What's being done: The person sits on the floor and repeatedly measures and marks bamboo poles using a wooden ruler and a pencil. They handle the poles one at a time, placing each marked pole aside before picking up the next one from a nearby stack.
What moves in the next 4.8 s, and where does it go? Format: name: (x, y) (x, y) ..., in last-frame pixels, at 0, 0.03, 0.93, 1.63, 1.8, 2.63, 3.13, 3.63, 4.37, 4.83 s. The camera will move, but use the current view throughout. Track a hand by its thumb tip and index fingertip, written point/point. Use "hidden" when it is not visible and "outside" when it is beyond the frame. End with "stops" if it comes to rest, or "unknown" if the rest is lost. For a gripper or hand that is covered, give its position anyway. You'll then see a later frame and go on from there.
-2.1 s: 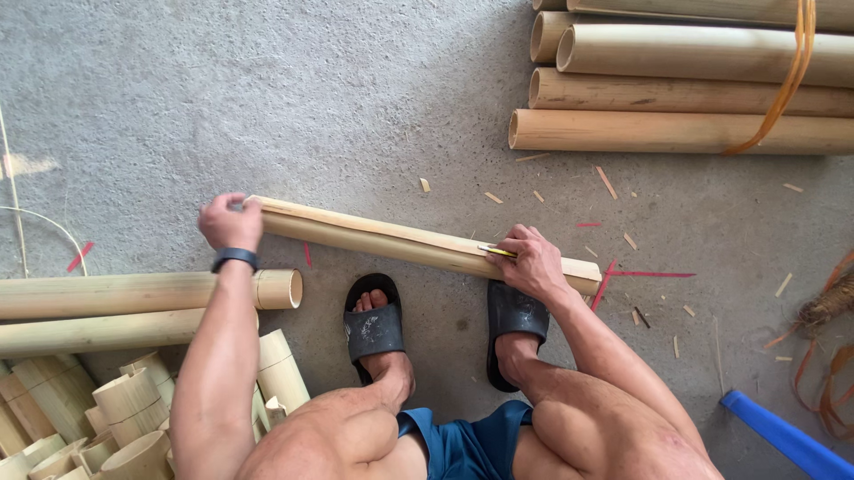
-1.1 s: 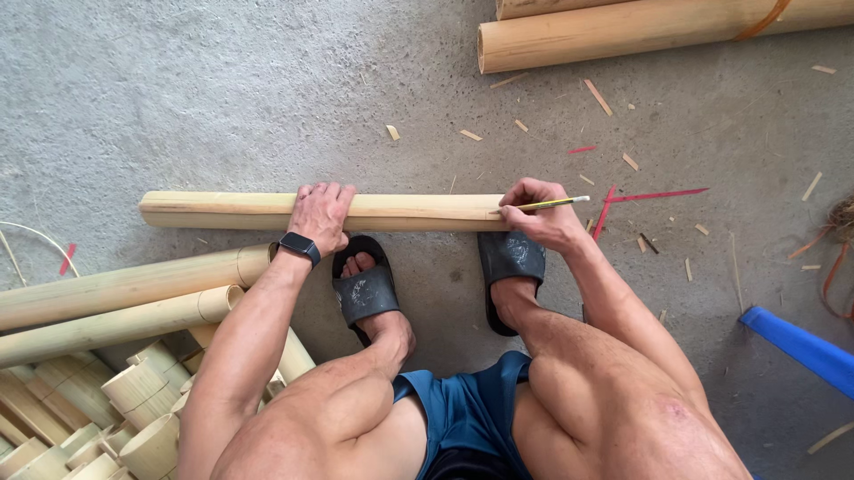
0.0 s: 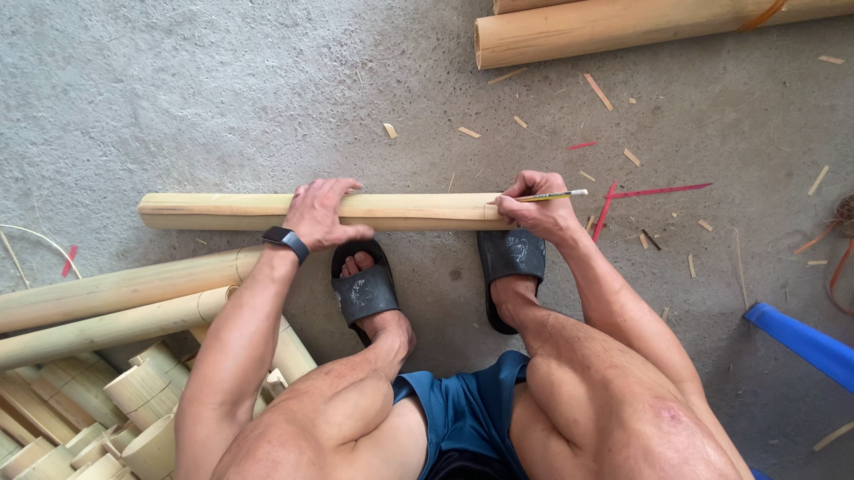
yellow and black pencil: (539, 197) (540, 198) (533, 198) (533, 199) (532, 196) (532, 200) (530, 199) (530, 199) (475, 171) (521, 155)
thin wooden ruler strip: (327, 204) (327, 204) (314, 161) (314, 161) (314, 161) (314, 161) (314, 161) (314, 161) (311, 160) (362, 167)
pale yellow bamboo pole: (347, 216) (347, 216) (344, 223) (345, 223) (344, 222) (344, 225) (343, 222) (341, 220) outside outside
left hand: (361, 231)/(356, 189) (364, 223)/(358, 193) (412, 238)/(410, 201) (419, 238)/(410, 204) (420, 241)/(411, 201) (422, 238)/(415, 204) (422, 238)/(416, 199) (424, 240)/(427, 195) (83, 446)/outside outside
right hand: (496, 201)/(508, 204) (498, 201)/(509, 204) (495, 206)/(503, 210) (494, 209)/(503, 211) (493, 203)/(502, 207) (493, 208)/(501, 212) (492, 204)/(500, 208) (493, 208)/(499, 210) (473, 180)/(477, 161) (520, 177)/(526, 160)

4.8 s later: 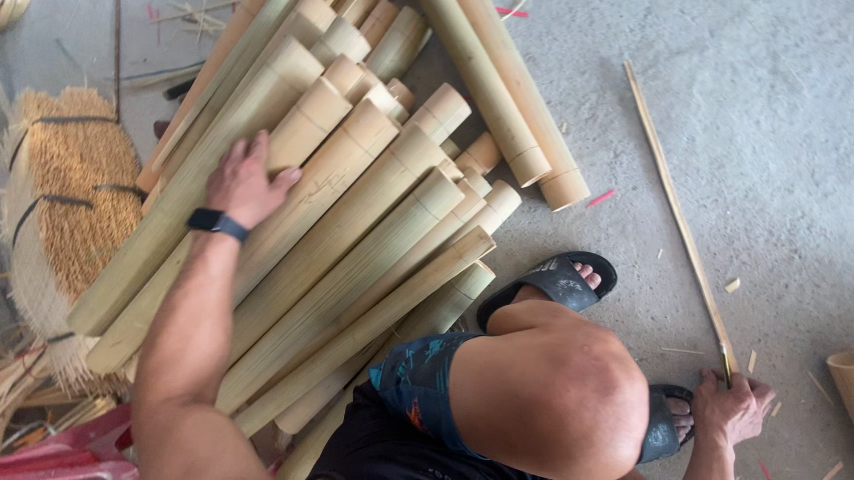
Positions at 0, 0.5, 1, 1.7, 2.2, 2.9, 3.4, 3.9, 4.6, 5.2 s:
yellow and black pencil: (727, 367) (728, 377) outside outside (743, 391) (714, 348) (712, 334) (706, 332) (716, 409) (710, 409)
thin wooden ruler strip: (683, 227) (709, 226) outside outside (737, 292) (661, 259) (644, 239) (667, 252) (625, 207) (631, 203)
pale yellow bamboo pole: (213, 227) (237, 212) hidden hidden hidden hidden hidden hidden hidden hidden
light tan bamboo pole: (845, 380) (845, 380) (845, 380) (825, 364) (642, 245) (653, 267) (641, 254) (655, 260) (641, 239) (641, 234)
left hand: (298, 168)/(264, 120) (664, 217)/(696, 188) (759, 376)/(804, 393) (698, 205)/(746, 202) (595, 105)/(599, 46) (570, 79)/(565, 69) (566, 60)/(563, 60) (619, 279)/(678, 266) (597, 235)/(652, 233) (601, 236)/(656, 235)
right hand: (702, 370)/(723, 372) (728, 389)/(741, 391) outside outside (728, 383)/(747, 372) (706, 357)/(718, 341) (703, 336)/(714, 334) (698, 337)/(708, 334) (695, 375)/(695, 378) (688, 371)/(688, 379)

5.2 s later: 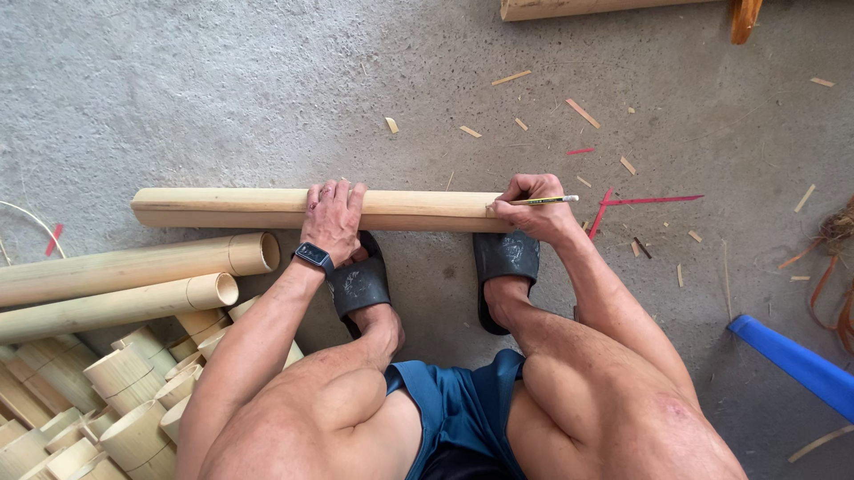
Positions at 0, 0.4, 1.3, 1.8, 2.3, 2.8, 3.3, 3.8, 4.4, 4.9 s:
thin wooden ruler strip: (320, 200) (321, 170) (322, 148) stops
left hand: (350, 228)/(361, 185) (358, 174)/(362, 163) (412, 230)/(414, 195) (411, 239)/(412, 195) (414, 233)/(411, 193) (416, 234)/(410, 196) (421, 236)/(410, 198) (419, 235)/(413, 199) (424, 239)/(417, 193) (419, 237)/(422, 190)

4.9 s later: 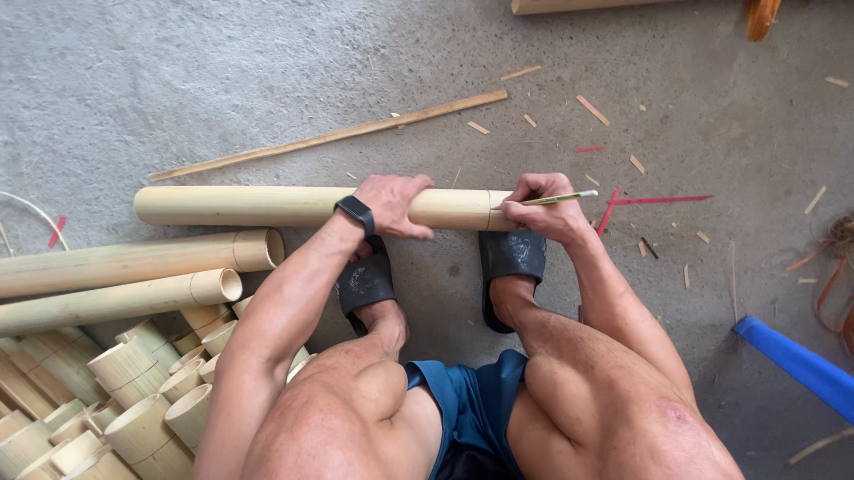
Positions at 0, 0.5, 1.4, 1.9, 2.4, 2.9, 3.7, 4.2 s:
yellow and black pencil: (546, 200) (573, 183) (571, 176) (717, 7) (532, 31) (523, 217) (490, 140) (583, 191)
thin wooden ruler strip: (330, 136) (330, 136) (330, 136) (330, 136) (330, 136) (330, 136) (395, 143) (471, 164)
light tan bamboo pole: (342, 207) (107, 312) outside hidden hidden hidden hidden hidden
pale cream bamboo pole: hidden outside outside outside (726, 5) (495, 152) (448, 204) (426, 184)
left hand: (426, 234)/(430, 187) (279, 259)/(260, 187) outside (226, 444)/(192, 443) (235, 345)/(182, 305) (377, 250)/(378, 190) (343, 229)/(341, 176) (281, 178)/(243, 165)
right hand: (505, 206)/(511, 207) (536, 168)/(545, 174) (536, 163)/(534, 169) (669, 12)/(683, 9) (546, 55)/(579, 4) (502, 181)/(516, 176) (524, 130)/(515, 129) (591, 185)/(570, 169)

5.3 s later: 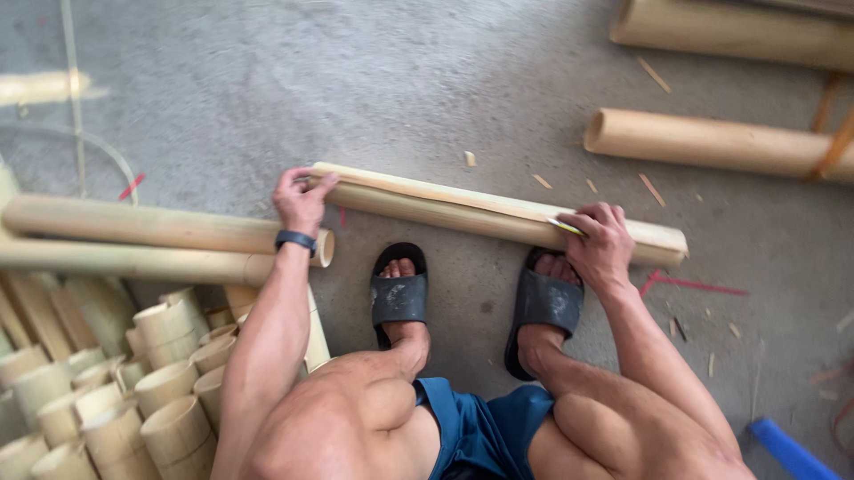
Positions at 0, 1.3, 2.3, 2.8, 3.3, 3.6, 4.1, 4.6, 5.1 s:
yellow and black pencil: (567, 227) (584, 246) stops
thin wooden ruler strip: (496, 204) (393, 208) (387, 197) stops
pale cream bamboo pole: (494, 221) (416, 223) (405, 217) stops
left hand: (333, 176)/(312, 170) (368, 235)/(391, 195) (458, 256)/(462, 212) (451, 259)/(468, 219) (463, 258)/(469, 222) stops
right hand: (567, 230)/(562, 218) (548, 240)/(557, 244) (544, 244)/(551, 245) (545, 246)/(551, 249) stops

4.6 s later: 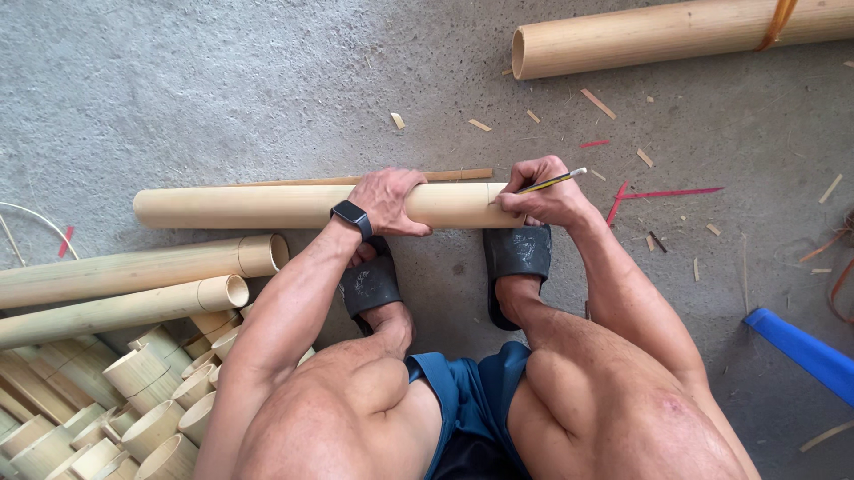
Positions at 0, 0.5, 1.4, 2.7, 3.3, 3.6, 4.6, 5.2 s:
yellow and black pencil: (540, 185) (540, 190) (545, 190) (596, 169) (641, 107) (646, 60) (438, 181) (563, 162)
thin wooden ruler strip: (316, 181) (316, 181) (316, 181) (316, 181) (316, 181) (316, 181) (312, 198) (384, 144)
pale cream bamboo pole: (340, 207) (340, 209) (341, 208) outside outside hidden hidden hidden
orange-brown bamboo pole: (687, 32) (687, 32) (687, 32) (687, 32) (687, 32) (713, 39) (411, 235) (416, 164)
left hand: (427, 228)/(420, 188) (425, 229)/(422, 187) (431, 229)/(425, 190) outside outside (245, 320)/(194, 268) (297, 261)/(318, 215) (294, 193)/(248, 158)
right hand: (501, 198)/(510, 200) (502, 201)/(509, 202) (504, 203)/(512, 204) (584, 143)/(560, 169) (633, 101)/(640, 100) (640, 95)/(662, 42) (450, 194)/(451, 174) (547, 173)/(545, 152)

